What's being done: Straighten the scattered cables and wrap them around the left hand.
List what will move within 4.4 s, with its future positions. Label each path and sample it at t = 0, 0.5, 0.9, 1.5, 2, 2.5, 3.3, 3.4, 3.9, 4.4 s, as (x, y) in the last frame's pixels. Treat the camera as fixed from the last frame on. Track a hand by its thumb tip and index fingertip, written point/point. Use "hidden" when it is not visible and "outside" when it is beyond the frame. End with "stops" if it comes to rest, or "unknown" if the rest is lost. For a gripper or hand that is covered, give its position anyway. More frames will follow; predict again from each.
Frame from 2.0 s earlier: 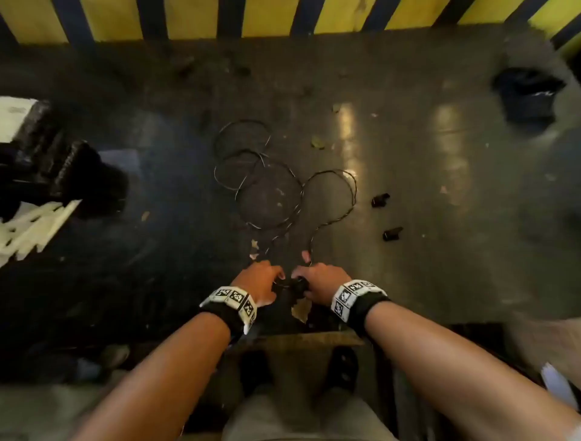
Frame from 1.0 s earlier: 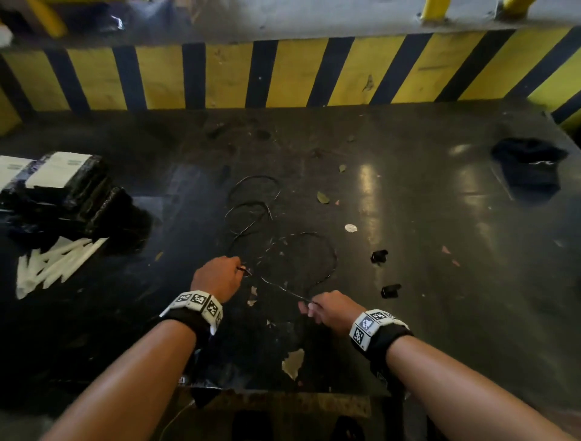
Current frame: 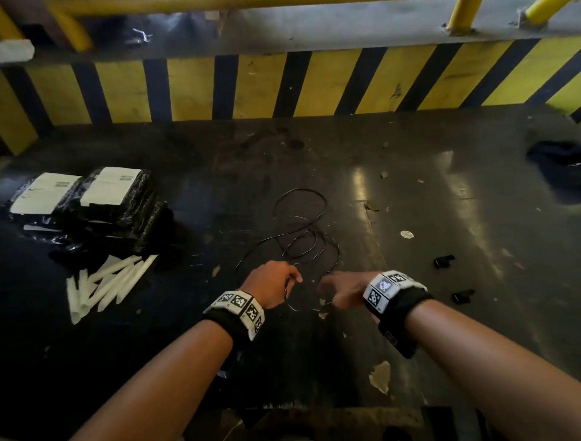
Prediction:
thin black cable: (301, 238) (307, 262) (314, 254) (298, 244) (305, 245) (339, 250) (355, 261) (353, 259) (354, 268) (330, 269)
left hand: (291, 284)/(302, 280) (271, 263)/(278, 259) (291, 249)/(286, 240) (296, 200)/(293, 189) (309, 210)/(318, 214) (363, 227)/(364, 253) (372, 217)/(389, 234) (372, 209)/(389, 227) (368, 187)/(387, 200) (333, 196)/(348, 187)
right hand: (337, 303)/(321, 293) (345, 331)/(344, 331) (319, 302)/(311, 283) (319, 219)/(321, 191) (324, 179)/(322, 180) (361, 171)/(356, 171) (357, 212)/(354, 211) (362, 214)/(358, 219) (351, 233)/(348, 235) (338, 263)/(335, 276)

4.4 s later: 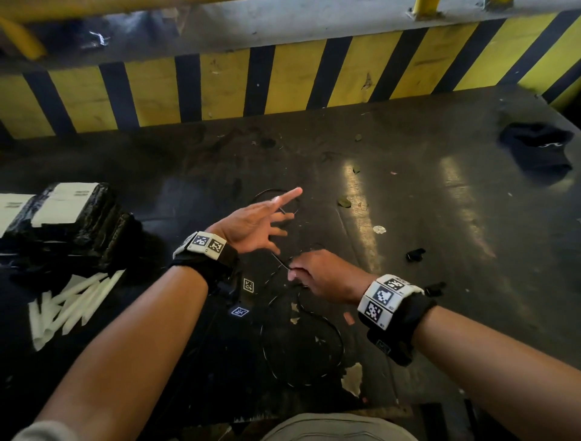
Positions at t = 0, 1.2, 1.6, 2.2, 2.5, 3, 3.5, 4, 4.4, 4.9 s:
thin black cable: (286, 277) (292, 269) (280, 266) (288, 255) (287, 254) (292, 250) (275, 237) (275, 258) (247, 255) (266, 276)
left hand: (283, 202)/(300, 191) (283, 203)/(315, 193) (277, 188)/(296, 180) (298, 226)/(313, 224) (286, 222)/(311, 221) (292, 212)/(328, 212) (276, 198)/(295, 191) (282, 231)/(300, 228) (240, 218)/(255, 212) (272, 243)/(290, 242)
right hand: (295, 270)/(293, 284) (306, 233)/(309, 241) (284, 275)/(281, 283) (293, 209)/(292, 219) (287, 203)/(287, 204) (312, 222)/(308, 223) (279, 274)/(278, 282) (289, 213)/(287, 224) (275, 254)/(273, 260) (279, 225)/(278, 233)

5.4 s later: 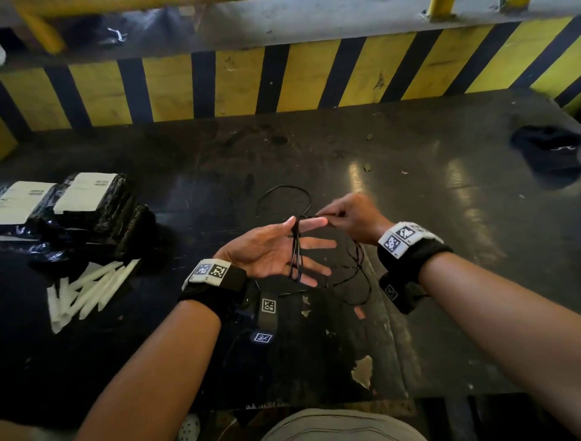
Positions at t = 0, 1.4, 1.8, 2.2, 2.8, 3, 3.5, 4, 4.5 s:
thin black cable: (296, 255) (296, 262) (288, 255) (293, 223) (275, 242) (282, 266) (286, 295) (286, 251) (285, 235)
left hand: (299, 224)/(330, 228) (300, 237)/(322, 244) (294, 227)/(322, 236) (291, 188)/(324, 192) (272, 215)/(293, 217) (288, 244)/(300, 257) (290, 275)/(312, 281) (282, 223)/(317, 227) (282, 207)/(304, 205)
right hand: (319, 222)/(314, 223) (306, 206)/(304, 212) (305, 214)/(300, 213) (305, 249)/(301, 252) (298, 272)/(300, 282) (296, 269)/(288, 273) (313, 197)/(306, 205) (314, 241)/(312, 244) (290, 280)/(290, 287)

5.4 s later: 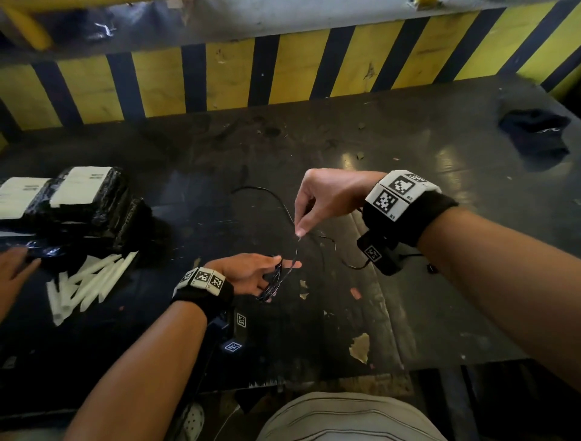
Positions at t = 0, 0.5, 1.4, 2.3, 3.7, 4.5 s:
thin black cable: (274, 280) (283, 269) (274, 214) (286, 243) (284, 232) (281, 238)
left hand: (282, 259)/(299, 267) (282, 245)/(308, 248) (271, 188)/(292, 188) (286, 217)/(312, 226) (282, 206)/(298, 210) (281, 215)/(304, 220)
right hand: (297, 232)/(297, 228) (293, 200)/(296, 199) (281, 253)/(283, 258) (288, 194)/(288, 192) (298, 242)/(300, 253) (289, 192)/(284, 194)

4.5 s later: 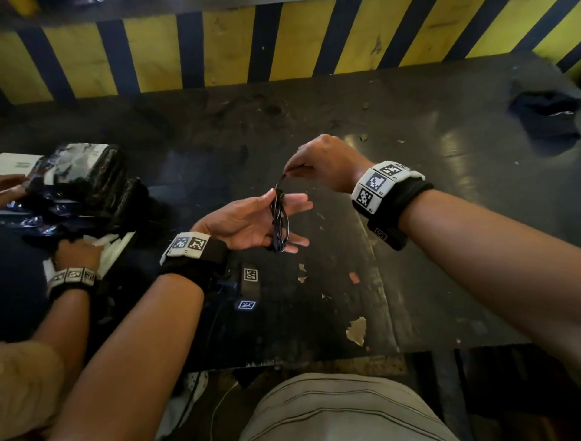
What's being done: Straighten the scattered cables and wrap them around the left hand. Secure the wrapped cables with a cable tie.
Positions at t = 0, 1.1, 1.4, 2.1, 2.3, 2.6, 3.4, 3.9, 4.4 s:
thin black cable: (280, 221) (297, 188) (293, 211) (298, 213) (297, 186) (281, 175) (292, 228) (296, 228) (323, 233)
left hand: (280, 197)/(304, 203) (293, 160)/(314, 164) (295, 186)/(308, 199) (296, 186)/(329, 191) (296, 161)/(333, 162) (277, 144)/(306, 143) (292, 203)/(313, 211) (302, 199)/(287, 208) (332, 205)/(315, 212)
right hand: (289, 173)/(284, 175) (303, 234)/(300, 237) (313, 207)/(311, 209) (310, 167)/(308, 168) (313, 214)/(312, 213) (281, 255)/(279, 255) (304, 192)/(295, 197) (315, 213)/(308, 197) (339, 230)/(334, 228)

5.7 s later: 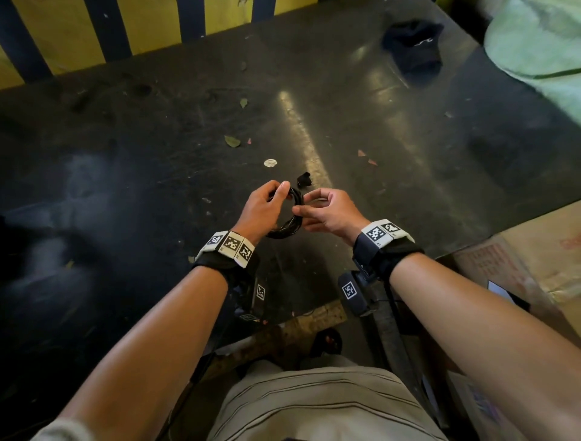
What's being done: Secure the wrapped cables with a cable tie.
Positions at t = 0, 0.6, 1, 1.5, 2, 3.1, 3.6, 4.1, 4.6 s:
thin black cable: (285, 213) (294, 214) (291, 219) (285, 228) (278, 218) (278, 231) (281, 232) (280, 235) (282, 228)
black cable tie strap: (321, 209) (321, 209) (321, 209) (306, 219) (300, 212) (291, 215) (293, 219) stops
left hand: (286, 183)/(289, 197) (297, 186)/(299, 197) (294, 192)/(292, 204) (287, 202)/(286, 213) (282, 191)/(283, 204) (280, 203)/(282, 214) (287, 205)/(287, 215) (287, 209)/(288, 214) (284, 202)/(282, 207)
right hand: (293, 209)/(303, 201) (327, 197)/(326, 204) (344, 213)/(343, 207) (309, 220)/(307, 217) (302, 215)/(304, 211) (300, 209)/(294, 212) (300, 215)/(301, 216) (295, 223)/(294, 210) (293, 222)/(296, 208)

